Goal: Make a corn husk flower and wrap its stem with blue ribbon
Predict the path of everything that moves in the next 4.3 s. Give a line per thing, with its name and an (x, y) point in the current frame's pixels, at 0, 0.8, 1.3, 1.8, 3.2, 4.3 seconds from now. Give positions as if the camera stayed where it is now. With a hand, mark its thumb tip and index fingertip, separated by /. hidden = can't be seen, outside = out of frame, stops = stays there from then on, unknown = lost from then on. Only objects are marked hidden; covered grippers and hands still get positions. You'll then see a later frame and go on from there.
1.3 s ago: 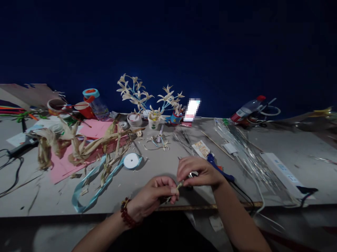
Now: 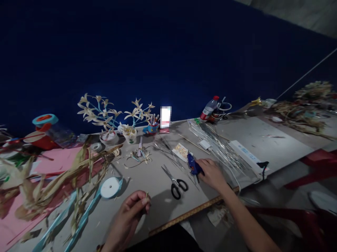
blue hot glue gun: (194, 165) (195, 176) (197, 190) (172, 209) stops

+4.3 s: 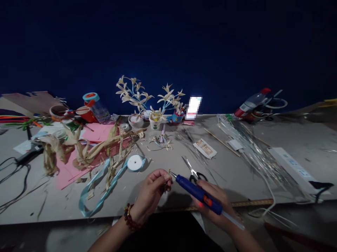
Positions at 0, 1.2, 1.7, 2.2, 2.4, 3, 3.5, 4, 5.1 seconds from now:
corn husk flower stem: (168, 176) (151, 175) (154, 177) (151, 174) (154, 175) (160, 178) (164, 175) (168, 177) (167, 179)
blue hot glue gun: (199, 193) (222, 172) (224, 174) stops
thin corn husk strip: hidden (156, 149) (155, 149) (158, 154) (158, 152) (166, 153) (181, 162) (174, 169) (168, 174)
left hand: (171, 174)/(169, 180) (152, 176)/(149, 183) (156, 178)/(152, 184) (154, 175)/(151, 182) (156, 175)/(153, 182) (163, 173)/(159, 179) (166, 172)/(163, 178) (171, 173)/(169, 177) (170, 174)/(167, 179)
right hand: (193, 197)/(195, 194) (232, 179)/(225, 166) (172, 147)/(168, 146) (169, 148)/(166, 149) (170, 148)/(169, 148) (176, 148)/(177, 148) (180, 152)/(182, 153) (175, 167)/(178, 169) (174, 167)/(174, 170)

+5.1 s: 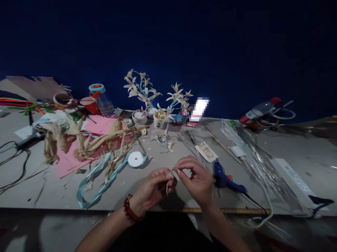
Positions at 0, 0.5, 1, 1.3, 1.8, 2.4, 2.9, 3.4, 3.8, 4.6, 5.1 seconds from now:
corn husk flower stem: (170, 179) (170, 179) (171, 180) (170, 179) (169, 180) (170, 174) (169, 173) (168, 170) (168, 170) (168, 173) (168, 175)
thin corn husk strip: (176, 175) (177, 175) (177, 175) (174, 172) (173, 173) (171, 169) (176, 170) (176, 166) (174, 166) (171, 167) (169, 165)
left hand: (173, 174)/(170, 180) (173, 175)/(170, 181) (175, 176)/(170, 182) (174, 176)/(169, 182) (174, 177)/(169, 183) (172, 175)/(168, 181) (167, 173)/(168, 174) (168, 170)/(165, 174) (168, 170)/(166, 175) (171, 177)/(167, 178) (169, 175)/(166, 175)
right hand: (177, 168)/(177, 171) (179, 169)/(177, 171) (177, 168)/(177, 167) (178, 169)/(178, 168) (178, 169)/(178, 172) (182, 170)/(181, 168) (173, 179)/(171, 173) (170, 177)/(168, 177) (169, 176)/(168, 179) (169, 182)/(171, 182) (178, 176)/(177, 179)

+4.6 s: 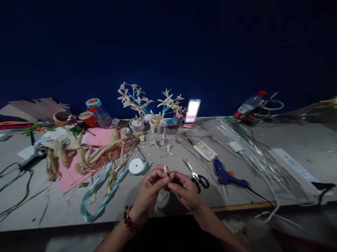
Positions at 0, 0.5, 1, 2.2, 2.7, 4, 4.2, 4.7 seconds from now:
corn husk flower stem: (166, 175) (166, 177) (171, 177) (171, 177) (170, 178) (173, 181) (172, 182) (169, 182)
blue hot glue gun: (226, 176) (226, 176) (226, 176) (226, 176) (226, 176) (220, 185) (216, 196) (204, 196)
thin corn husk strip: (165, 169) (163, 167) (168, 168) (169, 167) (168, 167) (172, 166) (170, 168) (168, 167)
left hand: (169, 179)/(166, 181) (167, 177)/(165, 178) (171, 177)/(169, 178) (170, 176)/(172, 179) (171, 175)/(169, 178) (176, 176)/(172, 178) (174, 176)/(170, 178) (171, 177)/(168, 178)
right hand: (168, 184)/(170, 184) (176, 177)/(174, 180) (177, 177)/(176, 176) (174, 175)/(172, 180) (182, 175)/(179, 172) (216, 190)/(213, 179) (204, 197)/(204, 185) (197, 197)/(198, 189)

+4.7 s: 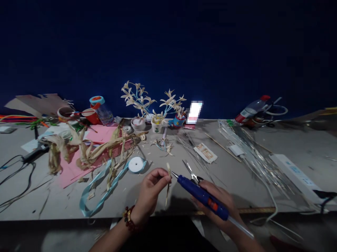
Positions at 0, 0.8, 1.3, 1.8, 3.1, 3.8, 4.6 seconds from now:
corn husk flower stem: (168, 181) (168, 181) (168, 181) (168, 181) (163, 180) (155, 182) (160, 171)
blue hot glue gun: (203, 197) (202, 197) (201, 197) (201, 199) (215, 167) (218, 171) (218, 171)
thin corn husk strip: (168, 167) (168, 166) (167, 166) (167, 167) (162, 167) (155, 168) (158, 160)
small corn husk petal: (170, 148) (170, 148) (170, 148) (170, 148) (170, 148) (168, 149) (174, 156)
left hand: (170, 176)/(167, 177) (170, 176)/(167, 178) (170, 176)/(167, 178) (169, 176)/(167, 178) (164, 175)/(161, 178) (156, 177)/(154, 179) (161, 168)/(159, 169)
right hand: (195, 198)/(197, 189) (195, 198)/(196, 191) (196, 197)/(197, 192) (197, 198)/(196, 193) (212, 164)/(209, 161) (173, 155)/(169, 153) (177, 154)/(178, 152)

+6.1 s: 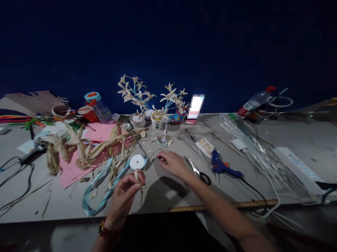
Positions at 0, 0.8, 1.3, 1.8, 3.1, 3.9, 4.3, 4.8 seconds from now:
corn husk flower stem: (141, 185) (131, 180) (160, 179) (171, 184) (175, 188) stops
thin corn husk strip: (136, 174) (127, 170) (159, 165) (171, 169) (175, 173) stops
left hand: (141, 184)/(139, 187) (132, 177)/(130, 180) (162, 173)/(160, 175) (173, 178)/(171, 180) (178, 180)/(174, 184) (177, 182)/(174, 185) stops
right hand: (161, 162)/(157, 160) (149, 166)/(151, 168) (171, 166)/(172, 169) (181, 175)/(181, 178) (181, 174)/(182, 180) (180, 175)/(179, 179) (179, 176)/(180, 178) (179, 178)/(180, 182)

